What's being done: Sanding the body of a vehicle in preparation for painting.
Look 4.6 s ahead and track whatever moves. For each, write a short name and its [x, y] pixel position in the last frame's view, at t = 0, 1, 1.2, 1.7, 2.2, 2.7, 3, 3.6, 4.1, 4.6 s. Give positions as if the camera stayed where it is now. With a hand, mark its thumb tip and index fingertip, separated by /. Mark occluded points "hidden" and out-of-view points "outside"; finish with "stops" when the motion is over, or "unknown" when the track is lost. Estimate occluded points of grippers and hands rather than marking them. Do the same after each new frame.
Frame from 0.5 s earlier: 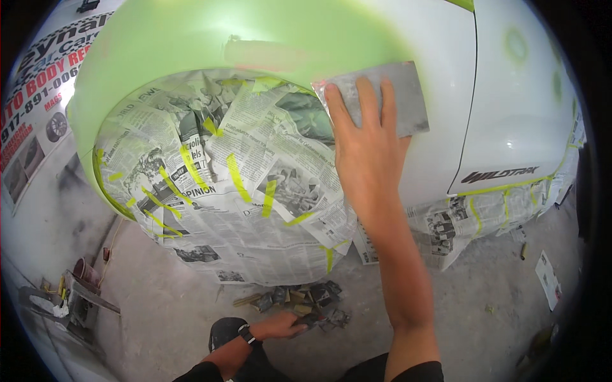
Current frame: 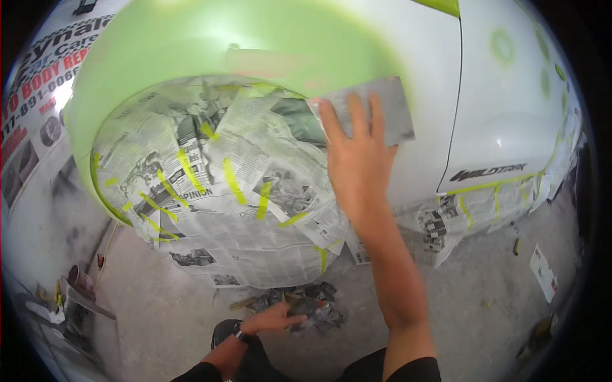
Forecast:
plain gray metal putty spreader: [363, 115] [405, 132] [422, 186] [445, 205] [480, 209] [479, 206] [492, 219] [457, 259] [449, 281] [454, 285]
dark metal putty plate with red dab: [310, 312] [299, 287] [293, 291] [321, 296] [327, 317] [321, 325] [341, 305] [414, 143] [420, 150] [425, 152]
left hand: [305, 315]/[294, 316] [299, 292]/[303, 293] [292, 294]/[293, 295] [317, 297]/[312, 303] [322, 318]/[311, 314] [316, 331]/[308, 325] [341, 312]/[337, 304] [418, 144]/[411, 137] [423, 155]/[413, 145] [427, 155]/[422, 148]
right hand: [345, 136]/[331, 105] [397, 155]/[382, 116] [425, 207]/[415, 172] [449, 219]/[444, 194] [483, 219]/[484, 195] [483, 221]/[486, 195] [491, 229]/[496, 208] [461, 265]/[460, 249] [452, 289]/[450, 275] [461, 293]/[459, 278]

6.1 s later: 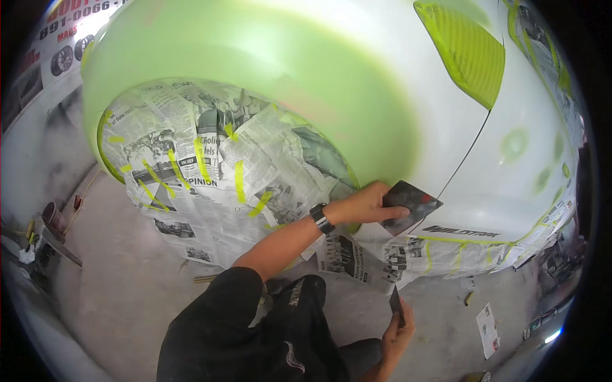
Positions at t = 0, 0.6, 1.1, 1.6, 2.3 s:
plain gray metal putty spreader: [396, 305] [394, 307] [416, 288] [429, 279] [438, 321]
dark metal putty plate with red dab: [408, 207] [411, 205] [415, 203] [418, 201] [389, 200]
left hand: [408, 211]/[407, 196] [409, 210]/[411, 185] [411, 208]/[413, 186] [413, 209]/[412, 191] [389, 207]/[389, 198]
right hand: [400, 312]/[400, 298] [398, 315]/[399, 301] [418, 297]/[422, 280] [432, 284]/[437, 267] [438, 328]/[443, 315]

